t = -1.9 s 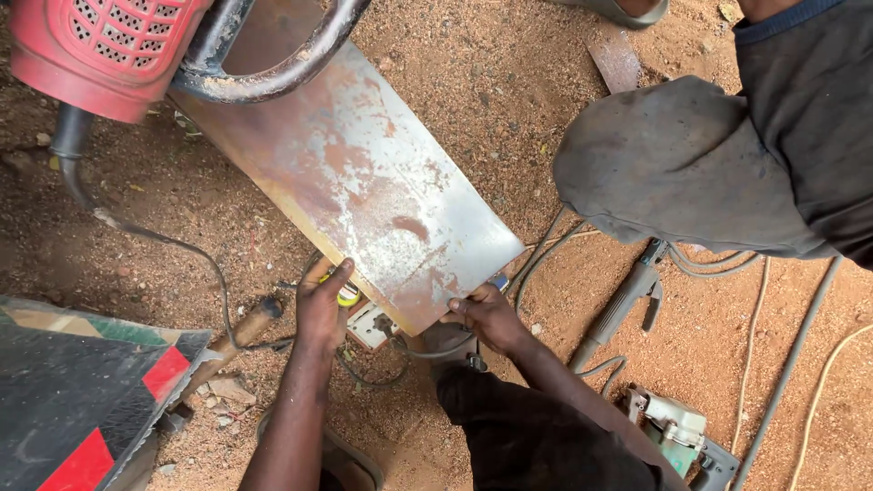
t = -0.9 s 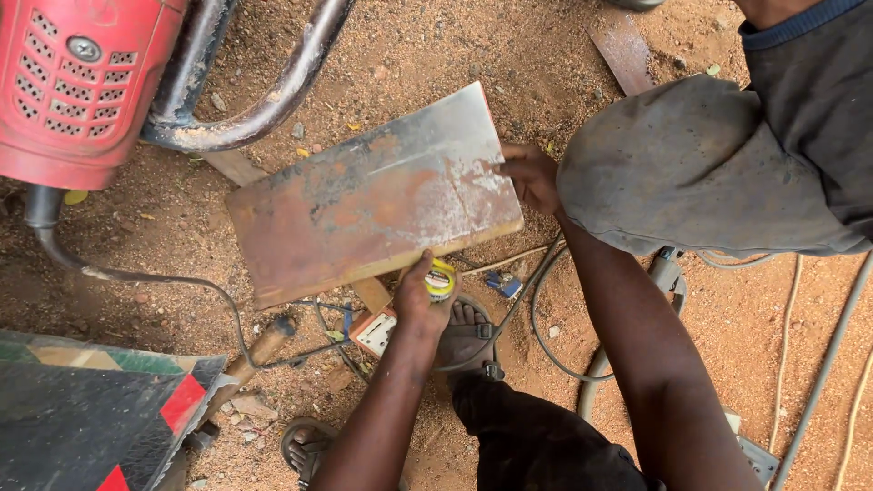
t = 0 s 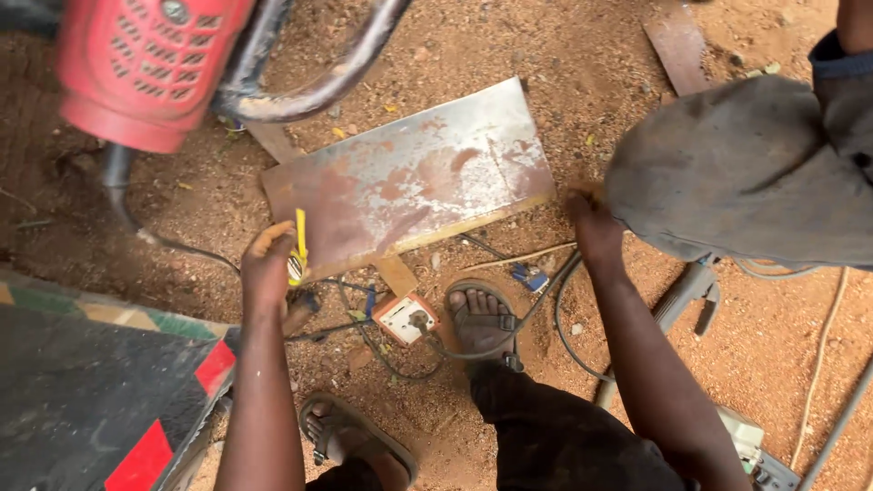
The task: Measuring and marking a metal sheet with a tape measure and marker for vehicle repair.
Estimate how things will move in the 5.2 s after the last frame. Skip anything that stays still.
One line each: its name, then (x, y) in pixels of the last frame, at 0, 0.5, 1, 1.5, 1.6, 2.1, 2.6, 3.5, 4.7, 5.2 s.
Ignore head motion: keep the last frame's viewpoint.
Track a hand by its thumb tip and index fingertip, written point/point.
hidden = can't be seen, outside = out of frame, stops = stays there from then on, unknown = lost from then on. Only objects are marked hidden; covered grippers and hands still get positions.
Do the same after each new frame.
rusty rectangular metal sheet: (409, 180) (437, 181) (461, 211) (446, 180) (447, 171) (467, 176) (467, 214) (504, 268) stops
yellow tape measure: (293, 269) (313, 302) (389, 383) (511, 360) (520, 354) (465, 378) (383, 323) (467, 319) hidden hidden
left hand: (290, 233)/(292, 224) (325, 267)/(332, 274) (389, 352)/(403, 354) (497, 325)/(512, 327) (504, 318)/(514, 316) (488, 329)/(512, 338) (392, 287)/(398, 273) (465, 324)/(445, 296) (405, 384)/(403, 379) (174, 448)/(176, 441)
right hand: (574, 198)/(571, 188) (569, 189)/(559, 180) (550, 152)/(544, 146) (522, 182)/(513, 178) (522, 196)/(510, 193) (546, 217)/(535, 224) (543, 251)/(535, 271) (470, 300)/(472, 309) (506, 289)/(505, 300) unknown

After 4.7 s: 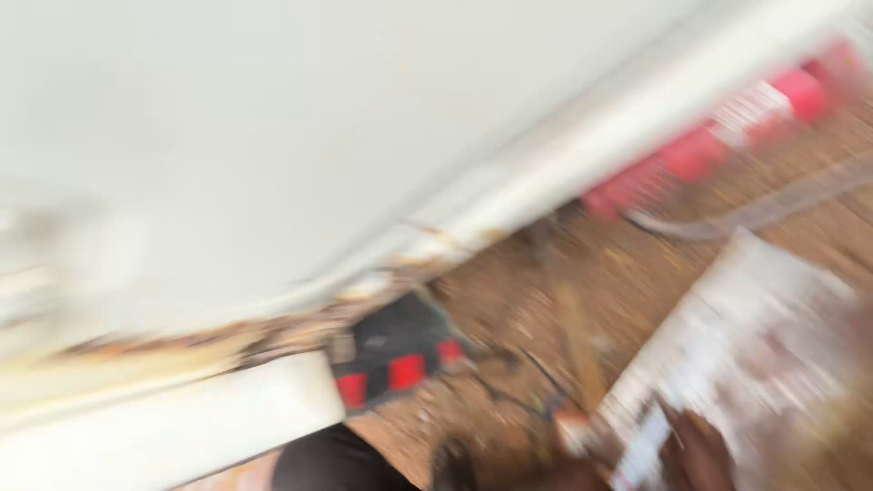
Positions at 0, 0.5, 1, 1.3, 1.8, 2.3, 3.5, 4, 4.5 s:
rusty rectangular metal sheet: (730, 357) (730, 357) (730, 357) (730, 357) (730, 357) (673, 335) hidden hidden (600, 334)
yellow tape measure: hidden hidden hidden (537, 481) (548, 472) (550, 462) hidden hidden hidden
left hand: (540, 419)/(536, 416) (371, 368)/(370, 366) (431, 388)/(431, 390) (543, 443)/(542, 450) (558, 441)/(557, 446) (556, 430)/(555, 440) (547, 447)/(548, 442) unknown

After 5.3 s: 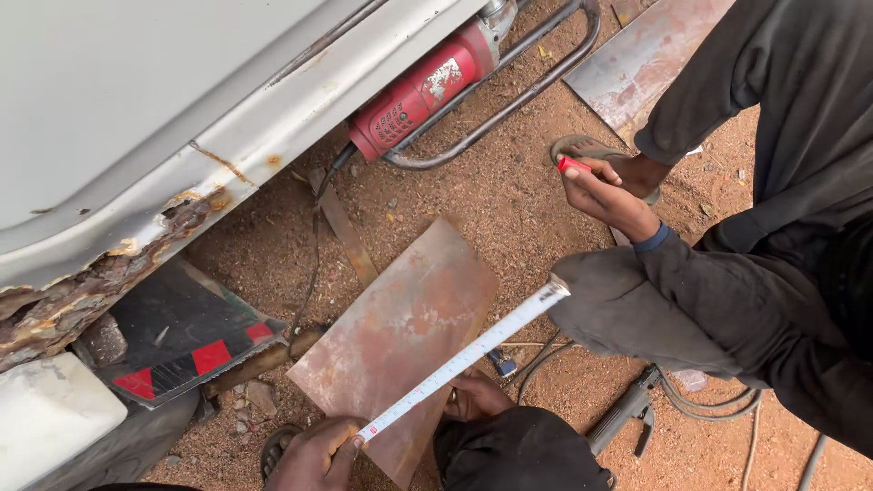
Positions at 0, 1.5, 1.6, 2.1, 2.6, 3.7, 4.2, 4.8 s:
rusty rectangular metal sheet: (400, 341) (409, 298) (413, 291) (428, 307) (463, 261) (463, 247) (463, 254) (464, 202)
yellow tape measure: hidden (307, 417) (304, 416) (299, 430) hidden (328, 436) (339, 442) (339, 447)
left hand: (355, 437)/(363, 431) (308, 400)/(319, 385) (308, 393)/(315, 383) (305, 394)/(314, 396) (328, 439)/(330, 451) (342, 397)/(344, 412) (357, 399)/(358, 416) (354, 406)/(356, 421)
right hand: (577, 165)/(604, 181) (470, 263)/(484, 264) (469, 256)/(483, 258) (370, 280)/(376, 272) (368, 312)/(377, 303) (482, 308)/(498, 293) (501, 297)/(487, 312) (513, 239)/(513, 259)

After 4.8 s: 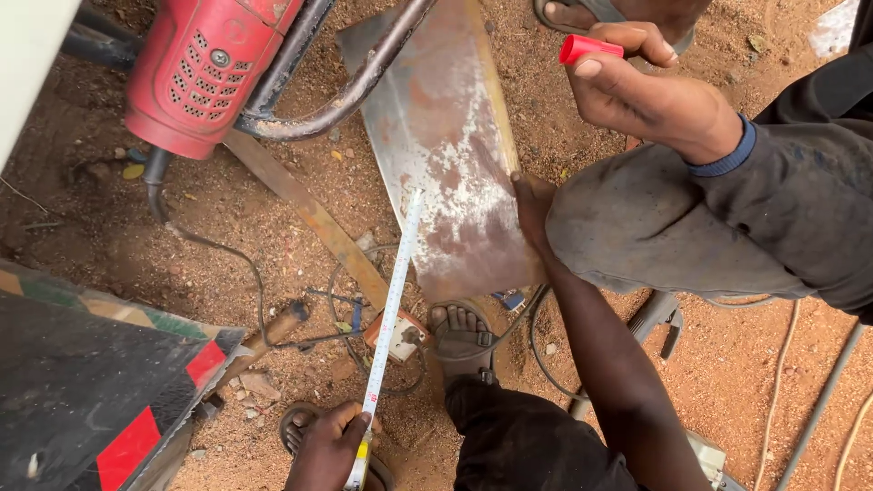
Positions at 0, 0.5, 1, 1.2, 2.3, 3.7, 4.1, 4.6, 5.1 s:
rusty rectangular metal sheet: (447, 150) (403, 225) (412, 237) (407, 238) (404, 230) (438, 223) (385, 189) (354, 196) (356, 218)
yellow tape measure: (359, 464) (363, 467) (345, 421) (353, 343) (351, 238) (360, 262) (353, 272) (339, 307) (360, 294)
left hand: (365, 415)/(371, 428) (367, 416)/(376, 434) (340, 381)/(349, 390) (347, 327)/(351, 325) (359, 211)/(357, 211) (357, 228)/(370, 229) (353, 239)/(363, 234) (345, 273)/(350, 264) (341, 280)/(342, 270)
right hand: (520, 173)/(522, 197) (460, 185)/(477, 194) (448, 193)/(479, 194) (437, 197)/(457, 185) (470, 270)/(468, 271) (494, 216)/(492, 231) (421, 216)/(403, 197) (380, 227)/(365, 204) (412, 226)/(403, 216)

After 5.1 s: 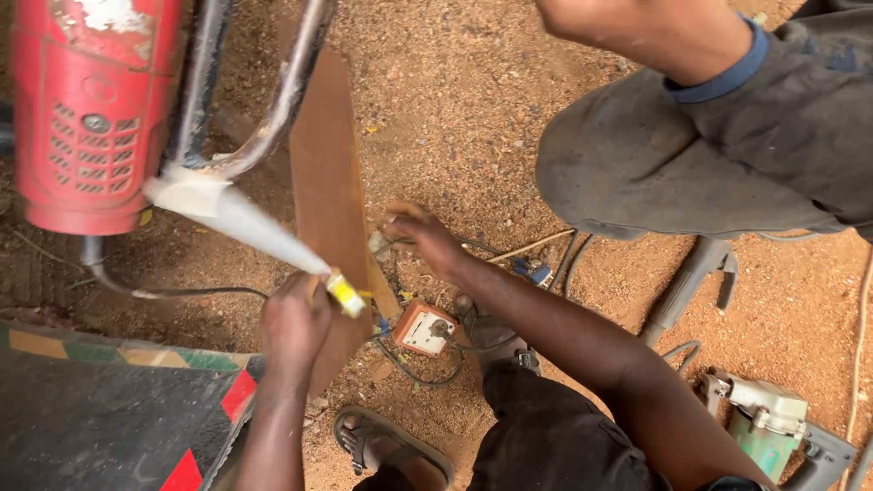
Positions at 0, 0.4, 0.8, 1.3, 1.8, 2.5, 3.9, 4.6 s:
rusty rectangular metal sheet: (330, 218) (358, 254) (405, 296) (469, 206) (466, 207) (457, 172) (453, 202) (458, 205)
yellow tape measure: (345, 295) (351, 347) (365, 376) (405, 311) (422, 351) (397, 347) (405, 274) (403, 277)
left hand: (324, 283)/(324, 273) (330, 323)/(335, 316) (345, 347)/(355, 347) (385, 307)/(391, 304) (410, 321)/(411, 317) (392, 315)/(386, 305) (402, 253)/(403, 248) (401, 249)/(400, 250)
right hand: (391, 218)/(383, 210) (407, 246)/(405, 241) (460, 271)/(452, 281) (518, 190)/(511, 205) (509, 214)/(526, 195) (517, 166)/(509, 171) (515, 201)/(513, 213) (523, 201)/(518, 217)

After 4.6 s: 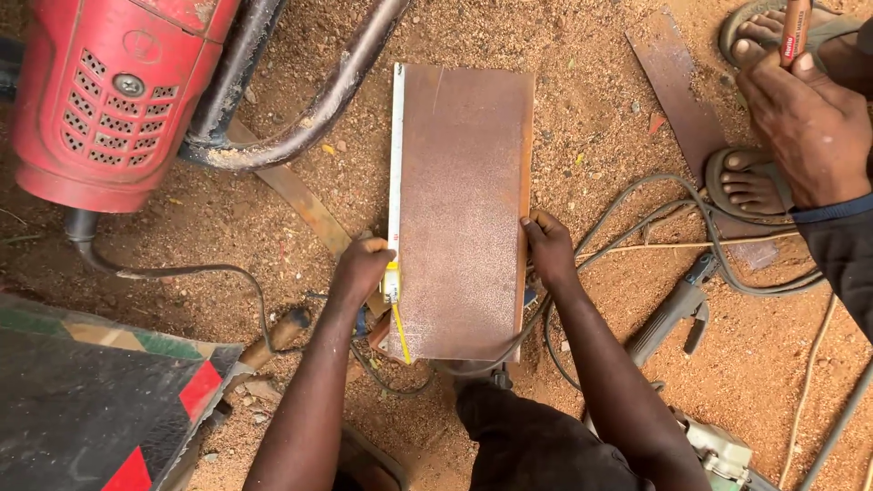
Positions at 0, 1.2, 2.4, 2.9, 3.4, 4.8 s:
yellow tape measure: (391, 281) (396, 291) (411, 299) (414, 300) (420, 296) (422, 289)
red-tipped marker pen: (795, 30) hidden (623, 172) (426, 224) (420, 228) (426, 223)
left hand: (394, 252)/(392, 252) (399, 264)/(396, 270) (405, 273)/(394, 271) (406, 276)/(397, 270) (404, 274)/(393, 269) (398, 271)/(398, 270)
right hand: (527, 219)/(520, 234) (671, 174)/(652, 160) (633, 152)/(616, 151) (426, 233)/(412, 225) (412, 243)/(401, 226) (416, 235)/(406, 219)

